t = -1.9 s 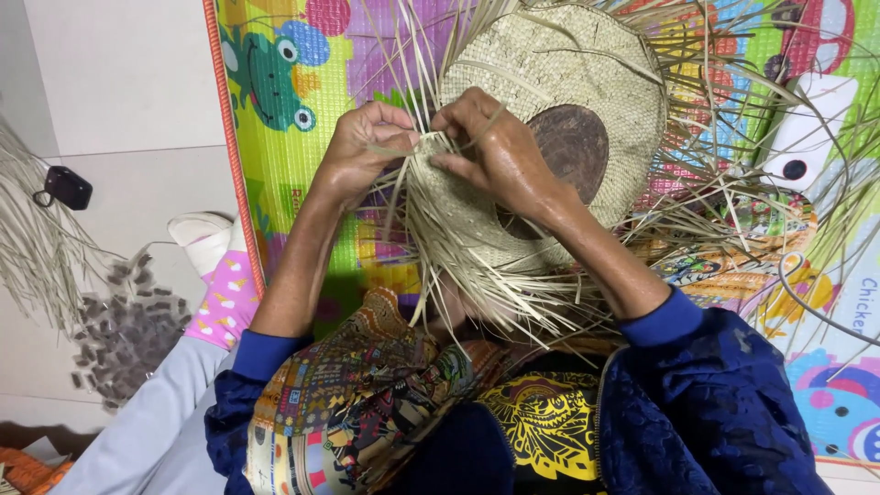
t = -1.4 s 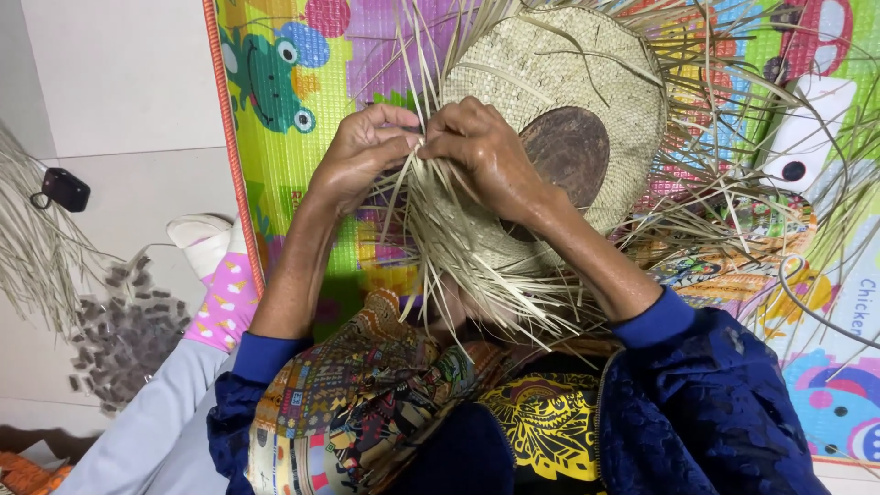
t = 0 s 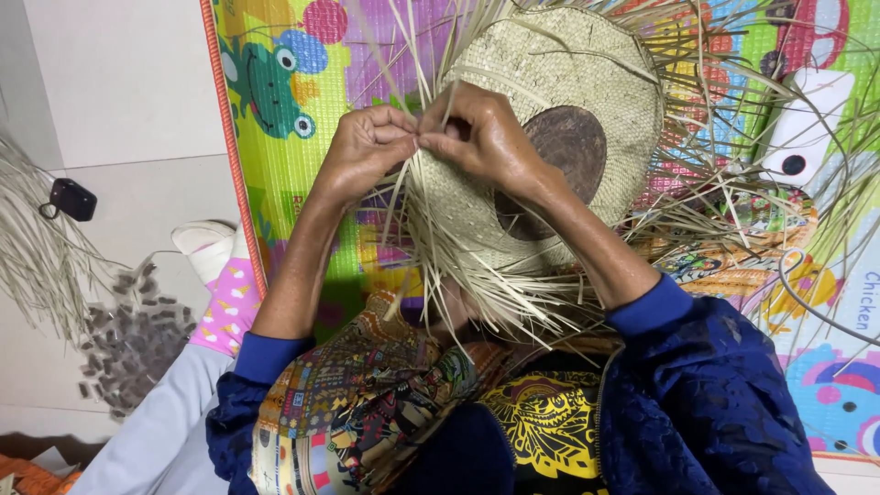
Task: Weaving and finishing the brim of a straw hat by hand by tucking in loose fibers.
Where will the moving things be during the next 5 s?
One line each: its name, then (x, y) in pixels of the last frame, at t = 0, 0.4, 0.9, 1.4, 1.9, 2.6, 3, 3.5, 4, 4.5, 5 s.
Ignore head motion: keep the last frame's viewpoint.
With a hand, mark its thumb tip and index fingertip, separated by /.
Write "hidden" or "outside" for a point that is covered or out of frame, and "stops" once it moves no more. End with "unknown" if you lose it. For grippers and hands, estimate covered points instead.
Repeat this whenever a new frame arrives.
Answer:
left hand: (417, 144)/(417, 133) (423, 147)/(420, 125) (421, 146)/(422, 124) (418, 140)/(420, 132) (422, 140)/(418, 150) (421, 132)/(421, 142) (437, 131)/(428, 135) (431, 136)/(421, 120) (431, 141)/(418, 125) (429, 138)/(420, 134) (419, 132)/(406, 162)
right hand: (428, 138)/(435, 138) (433, 123)/(436, 131) (429, 125)/(432, 123) (438, 146)/(441, 151) (436, 100)/(443, 87) (452, 164)/(451, 139) (453, 144)/(439, 118) (448, 142)/(443, 122) (449, 151)/(438, 126) (455, 143)/(445, 129) (462, 146)/(451, 136)

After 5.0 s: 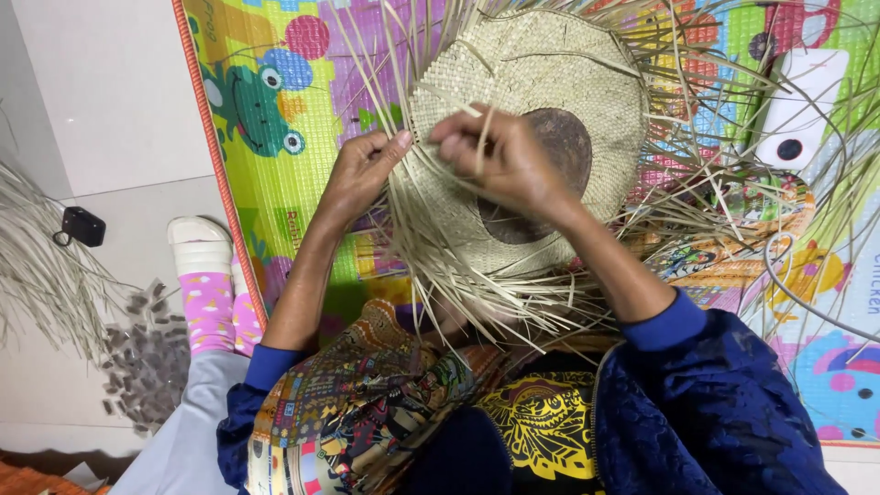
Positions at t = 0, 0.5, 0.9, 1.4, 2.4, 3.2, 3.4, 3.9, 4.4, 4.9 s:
left hand: (404, 140)/(394, 170) (387, 120)/(387, 169) (416, 145)/(406, 172) (405, 135)/(406, 157) (422, 153)/(385, 180) (390, 136)/(401, 167) (377, 135)/(396, 164) (413, 157)/(407, 122) (402, 145)/(407, 155) (405, 150)/(407, 146)
right hand: (445, 151)/(434, 143) (415, 222)/(414, 207) (420, 221)/(417, 212) (423, 227)/(423, 219) (426, 227)/(425, 219) (426, 227)/(425, 224) stops

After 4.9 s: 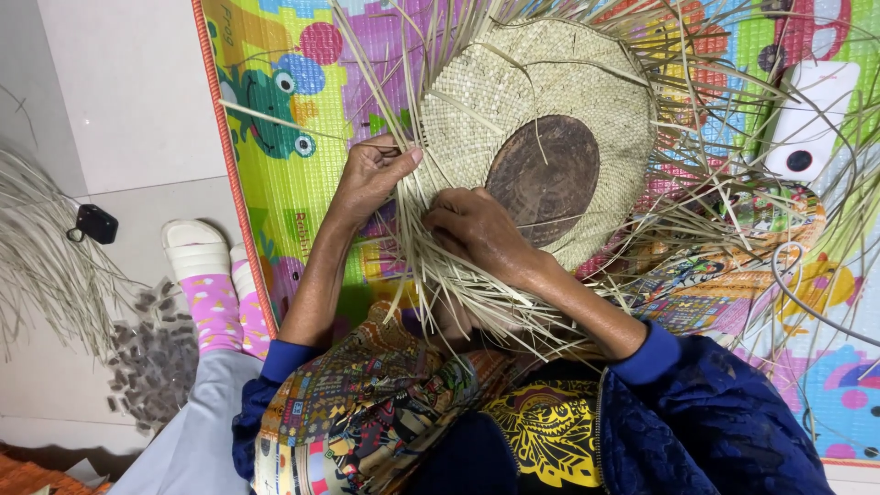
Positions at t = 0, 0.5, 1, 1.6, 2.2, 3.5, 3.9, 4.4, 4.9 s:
woven straw hat: (535, 150) (535, 150) (538, 149) (537, 150) (538, 175) (546, 160) stops
left hand: (413, 156)/(415, 152) (409, 150)/(411, 164) (386, 126)/(402, 155) (420, 144)/(421, 165) (418, 216)/(435, 194) (336, 169)/(337, 167) (292, 142)/(272, 103) (375, 151)/(364, 147) (358, 151)/(354, 142)
right hand: (433, 230)/(434, 232) (434, 231)/(435, 234) (435, 233)/(435, 233) (438, 224)/(434, 211) (436, 231)/(440, 168) (453, 244)/(442, 193) stops

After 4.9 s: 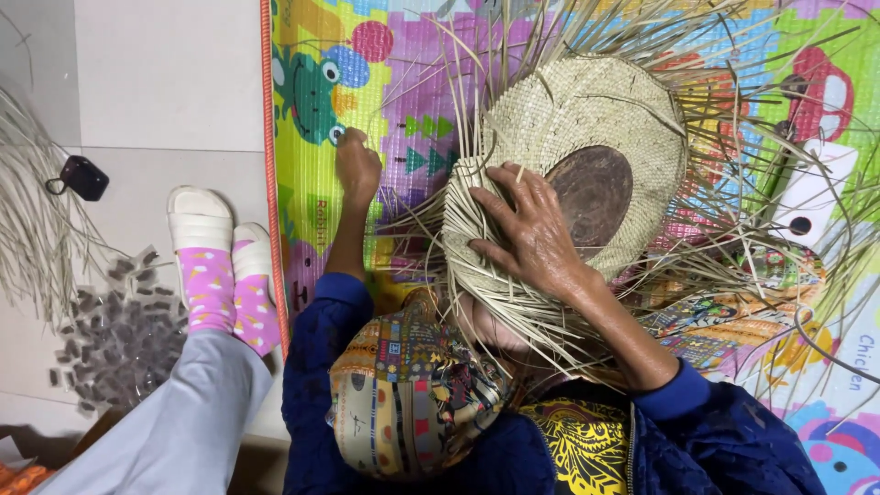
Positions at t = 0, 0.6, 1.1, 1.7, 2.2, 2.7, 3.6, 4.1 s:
single long straw strand: hidden hidden hidden hidden hidden hidden (397, 193) (395, 174)
left hand: (364, 149)/(363, 140) (366, 146)/(361, 139) (375, 139)/(375, 136) (367, 124)/(370, 125) (219, 85)/(225, 70) (312, 73)/(286, 51) (365, 153)/(361, 150) (353, 129)/(345, 125)

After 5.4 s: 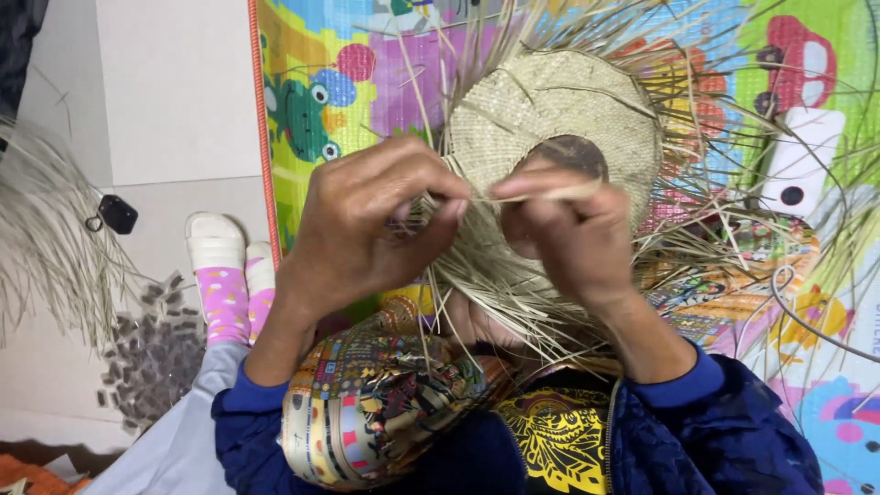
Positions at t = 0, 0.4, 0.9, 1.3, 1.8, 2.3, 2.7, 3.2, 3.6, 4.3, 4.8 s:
woven straw hat: (550, 172) (550, 172) (550, 172) (550, 172) (543, 170) (543, 174) (549, 166) (544, 162) (545, 151) (537, 169) (532, 170)
single long straw strand: (536, 195) (707, 64) (578, 158) (572, 170) (573, 164) (568, 170) hidden hidden hidden hidden hidden
left hand: (459, 203)/(464, 200) (296, 85)/(300, 85) (457, 174)/(468, 171) (381, 143)/(378, 139) (426, 154)/(434, 155) (438, 154)/(437, 156) (421, 148)/(445, 146) (457, 162)/(467, 159) (439, 199)/(448, 193) (440, 218)/(447, 205) (411, 238)/(426, 227)
right hand: (516, 202)/(504, 198) outside (469, 173)/(464, 154) (475, 159)/(479, 166) (459, 163)/(462, 163) (461, 163)/(470, 169) (555, 168)/(569, 159) (572, 180)/(613, 159) (562, 169)/(620, 105) (572, 194)/(602, 155) (471, 242)/(477, 251)

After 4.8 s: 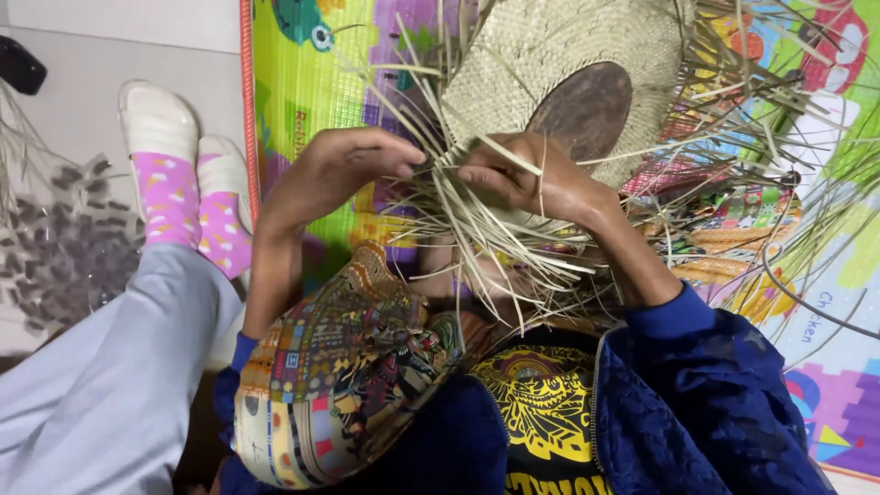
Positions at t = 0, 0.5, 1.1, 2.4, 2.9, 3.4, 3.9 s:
left hand: (400, 167)/(418, 155) (423, 163)/(423, 149) (432, 152)/(396, 154) (433, 147)/(434, 166) (426, 159)/(412, 150) (420, 158)/(410, 153) (421, 159)/(411, 160)
right hand: (468, 179)/(471, 189) (456, 157)/(460, 152) (455, 143)/(466, 144) (442, 139)/(452, 136) (463, 135)/(468, 115) (471, 170)/(473, 168) (443, 155)/(438, 153)

